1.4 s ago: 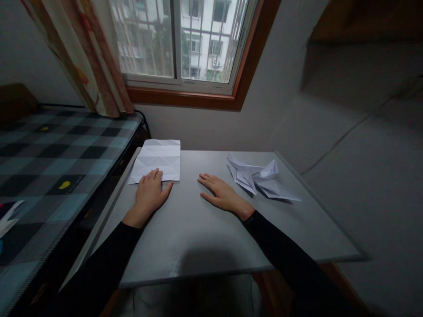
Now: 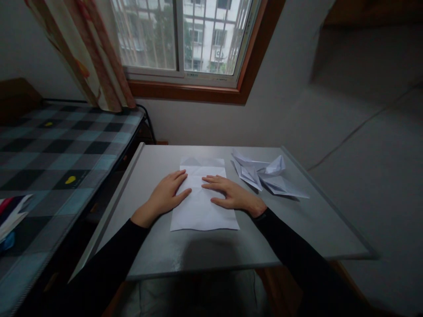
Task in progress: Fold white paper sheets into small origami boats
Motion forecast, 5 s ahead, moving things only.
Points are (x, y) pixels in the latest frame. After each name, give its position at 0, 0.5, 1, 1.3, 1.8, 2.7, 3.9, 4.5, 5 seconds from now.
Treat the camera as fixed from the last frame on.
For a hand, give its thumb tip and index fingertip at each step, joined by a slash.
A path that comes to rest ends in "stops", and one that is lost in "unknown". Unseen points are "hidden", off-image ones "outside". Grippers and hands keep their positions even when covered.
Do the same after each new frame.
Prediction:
white paper sheet: (204, 192) (203, 193) (203, 191) (205, 182) (199, 168) (195, 183) (198, 175) (202, 178) (201, 178)
left hand: (191, 190)/(191, 176) (185, 192)/(188, 181) (178, 196)/(186, 187) (182, 185)/(184, 184) (175, 174)/(174, 175) (172, 174)/(167, 168) (178, 183)/(178, 186) (189, 189)/(190, 175) (190, 195)/(189, 176)
right hand: (211, 202)/(200, 187) (211, 197)/(205, 180) (211, 193)/(206, 178) (216, 181)/(209, 175) (236, 184)/(214, 173) (227, 179)/(217, 181) (232, 181)/(212, 180) (201, 197)/(195, 177) (209, 190)/(210, 171)

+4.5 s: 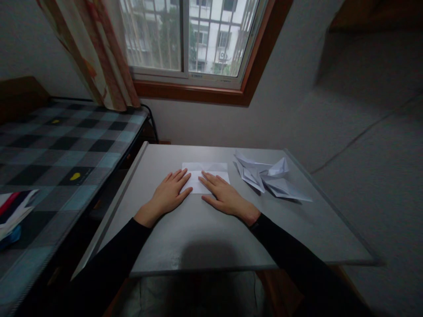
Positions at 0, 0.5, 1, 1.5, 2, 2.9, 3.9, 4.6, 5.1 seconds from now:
white paper sheet: (204, 178) (203, 178) (204, 177) (206, 185) (204, 195) (201, 191) (187, 182) (204, 174) (207, 197)
left hand: (191, 189)/(192, 175) (192, 194)/(191, 176) (191, 187)/(190, 182) (188, 180)/(183, 183) (196, 199)/(200, 183) (188, 186)/(191, 182) (198, 214)/(203, 191) (187, 173)/(182, 174) (199, 197)/(205, 186)
right hand: (203, 197)/(197, 177) (210, 191)/(212, 171) (218, 188)/(212, 178) (219, 176)/(220, 169) (214, 186)/(212, 173) (219, 184)/(212, 177) (215, 189)/(211, 188) (221, 175)/(219, 172) (216, 188)/(213, 179)

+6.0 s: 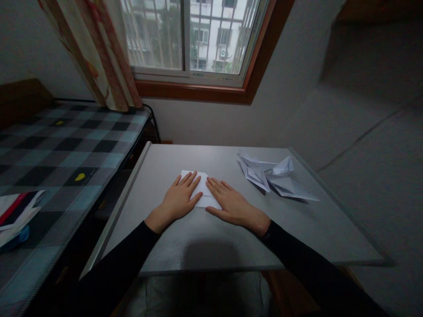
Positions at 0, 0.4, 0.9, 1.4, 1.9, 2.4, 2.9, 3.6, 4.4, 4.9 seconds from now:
left hand: (200, 193)/(201, 177) (201, 192)/(200, 176) (200, 191)/(190, 169) (198, 187)/(190, 171) (194, 188)/(202, 182) (205, 212)/(209, 184) (197, 194)/(200, 195) (197, 193)/(199, 191) (198, 191)/(200, 182) (191, 193)/(198, 192)
right hand: (206, 210)/(204, 182) (201, 195)/(201, 175) (220, 201)/(212, 183) (221, 197)/(211, 182) (220, 196)/(209, 182) (210, 211)/(206, 180) (219, 199)/(210, 188) (217, 193)/(216, 194) (218, 191)/(216, 181) (230, 192)/(219, 190)

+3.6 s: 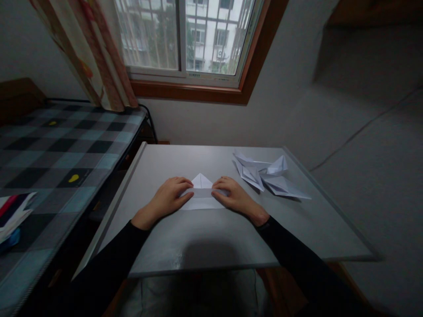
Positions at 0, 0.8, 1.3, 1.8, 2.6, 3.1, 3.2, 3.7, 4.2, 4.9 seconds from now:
left hand: (192, 193)/(194, 191) (193, 191)/(195, 182) (186, 193)/(194, 192) (180, 193)/(187, 196) (182, 186)/(188, 177) (183, 185)/(186, 171) (183, 185)/(187, 171) (183, 187)/(185, 187) (184, 193)/(187, 190) (186, 187)/(187, 188)
right hand: (212, 193)/(211, 194) (214, 190)/(211, 180) (225, 191)/(214, 190) (226, 192)/(222, 196) (223, 186)/(217, 179) (222, 186)/(216, 176) (222, 186)/(216, 176) (223, 189)/(215, 181) (222, 196)/(218, 193) (221, 187)/(218, 188)

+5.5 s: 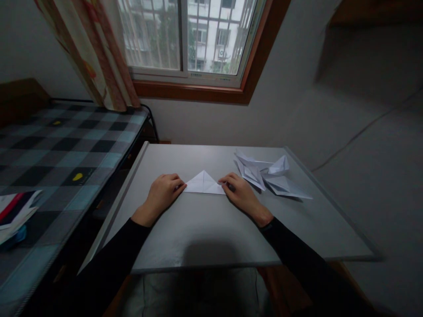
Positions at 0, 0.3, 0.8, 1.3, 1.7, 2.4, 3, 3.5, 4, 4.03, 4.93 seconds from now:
white paper sheet: (204, 184) (203, 185) (203, 186) (202, 184) (197, 179) (204, 179) (201, 175) (198, 182) (199, 187) (199, 187) (199, 193)
left hand: (186, 185)/(183, 189) (184, 186)/(184, 189) (189, 197)/(187, 196) (184, 189)/(187, 190) (184, 174)/(187, 172) (189, 177)/(192, 175) (189, 175)/(189, 176) (188, 176)/(188, 177) (195, 199)/(198, 188) (196, 201)/(198, 188) (190, 188)/(194, 181)
right hand: (224, 185)/(218, 183) (222, 189)/(216, 190) (225, 196)/(216, 192) (219, 196)/(216, 190) (208, 184)/(204, 180) (218, 171)/(217, 170) (213, 173)/(214, 175) (211, 181)/(208, 181) (206, 197)/(201, 187) (206, 197)/(201, 188) (208, 186)/(202, 183)

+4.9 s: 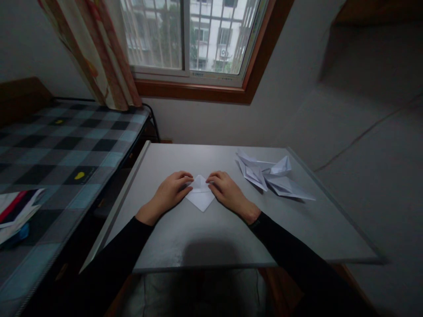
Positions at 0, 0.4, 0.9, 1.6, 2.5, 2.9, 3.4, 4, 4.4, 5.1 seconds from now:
white paper sheet: (200, 193) (198, 195) (201, 191) (198, 195) (201, 179) (204, 188) (203, 192) stops
left hand: (191, 188)/(196, 181) (193, 190)/(197, 189) (192, 191)/(194, 185) (193, 190)/(195, 183) (190, 183)/(193, 181) (194, 194)/(196, 196) (192, 190)/(194, 185) (197, 195)/(195, 194) (200, 198)/(196, 191) (200, 199)/(203, 185)
right hand: (210, 186)/(204, 183) (198, 203)/(195, 182) (210, 188)/(205, 182) (204, 197)/(202, 182) (217, 180)/(211, 181) (215, 188)/(209, 187) (214, 187)/(209, 180) (207, 193)/(201, 191) (203, 200)/(199, 182) (210, 192)/(204, 179)

